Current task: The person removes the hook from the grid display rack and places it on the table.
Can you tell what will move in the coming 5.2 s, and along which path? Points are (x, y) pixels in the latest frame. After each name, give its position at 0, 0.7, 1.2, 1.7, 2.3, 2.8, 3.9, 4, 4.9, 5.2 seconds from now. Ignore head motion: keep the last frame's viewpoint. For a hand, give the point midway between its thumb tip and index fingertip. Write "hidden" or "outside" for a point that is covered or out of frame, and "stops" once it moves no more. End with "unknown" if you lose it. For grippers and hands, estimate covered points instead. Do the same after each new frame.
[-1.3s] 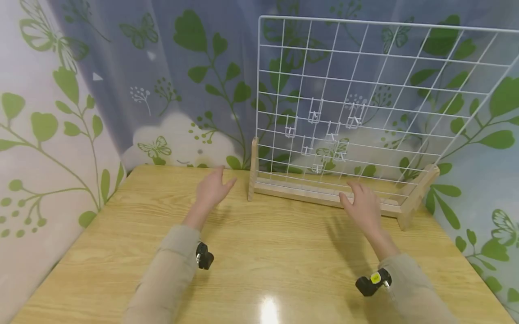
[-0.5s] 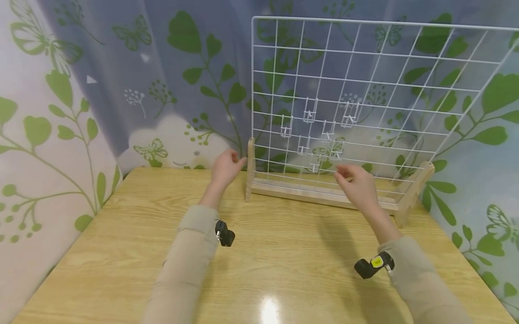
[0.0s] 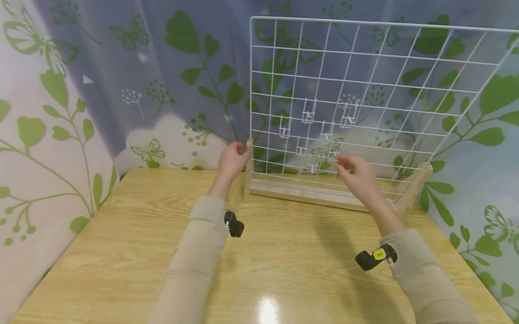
white metal hook: (348, 119) (348, 119) (348, 119) (348, 119) (344, 119) (351, 115) (322, 170) (316, 174) (294, 197) (286, 205)
right hand: (333, 162) (347, 146) (351, 131) (348, 118) (341, 119) (345, 116) (318, 168) (314, 172) (296, 197) (289, 204)

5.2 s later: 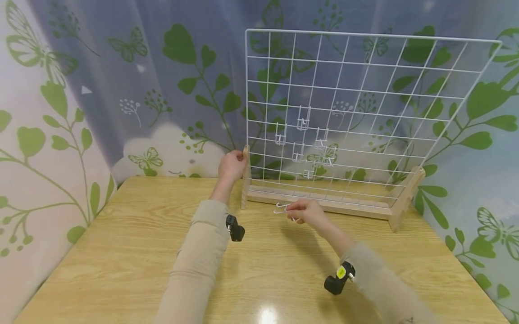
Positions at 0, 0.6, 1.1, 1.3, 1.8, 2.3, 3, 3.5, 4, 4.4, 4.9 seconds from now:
white metal hook: (283, 210) (273, 221) (272, 226) stops
right hand: (286, 209) (276, 217) (276, 222) (277, 222) (284, 212) (301, 197) (322, 176) (329, 159) (325, 158) (328, 156) (330, 162)

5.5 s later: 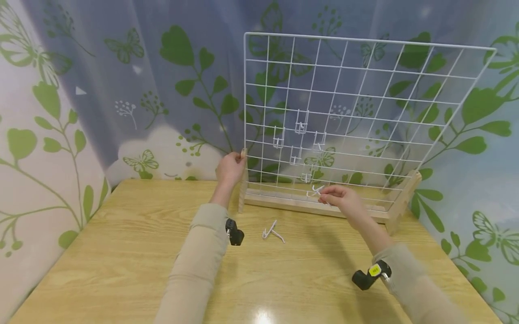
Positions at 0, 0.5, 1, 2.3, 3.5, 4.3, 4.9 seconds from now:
white metal hook: (316, 193) (303, 217) (298, 232) (296, 236) stops
right hand: (318, 193) (305, 216) (298, 229) (297, 233) (317, 178) (325, 149) (319, 143)

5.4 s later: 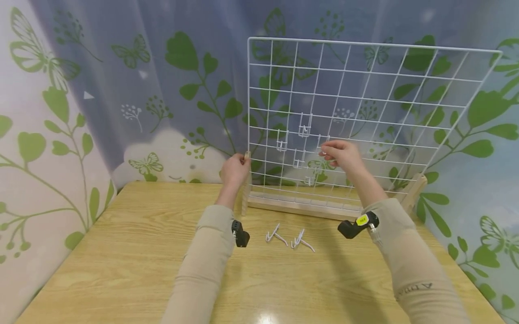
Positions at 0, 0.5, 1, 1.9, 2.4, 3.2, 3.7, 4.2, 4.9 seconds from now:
white metal hook: (323, 148) (324, 146) (327, 144) (334, 151) (341, 159) (329, 185) (329, 200) (331, 213) (326, 228)
right hand: (319, 147) (319, 146) (322, 144) (328, 151) (336, 160) (330, 188) (330, 201) (331, 212) (326, 226)

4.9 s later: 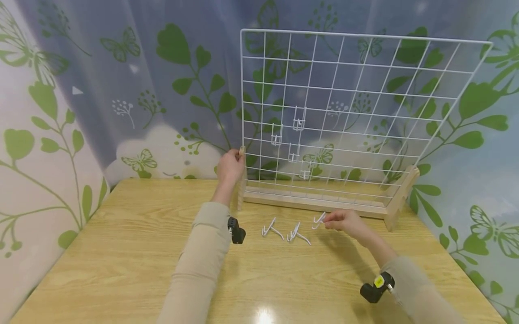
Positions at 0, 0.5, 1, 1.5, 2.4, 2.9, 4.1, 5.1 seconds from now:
white metal hook: (321, 221) (322, 232) (320, 236) stops
right hand: (321, 219) (322, 228) (320, 232) (320, 233) (321, 229) (322, 209) (312, 169) (302, 171)

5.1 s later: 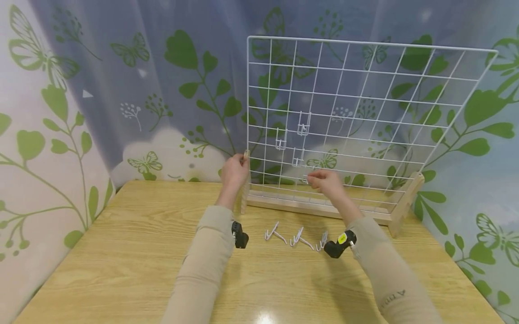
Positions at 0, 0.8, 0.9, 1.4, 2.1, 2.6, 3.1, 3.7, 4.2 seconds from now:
white metal hook: (308, 179) (309, 178) (309, 178) (313, 177) (318, 174) (321, 180) (315, 196) (295, 212) (278, 227)
right hand: (306, 175) (304, 175) (305, 175) (309, 174) (315, 171) (320, 180) (314, 198) (298, 213) (282, 227)

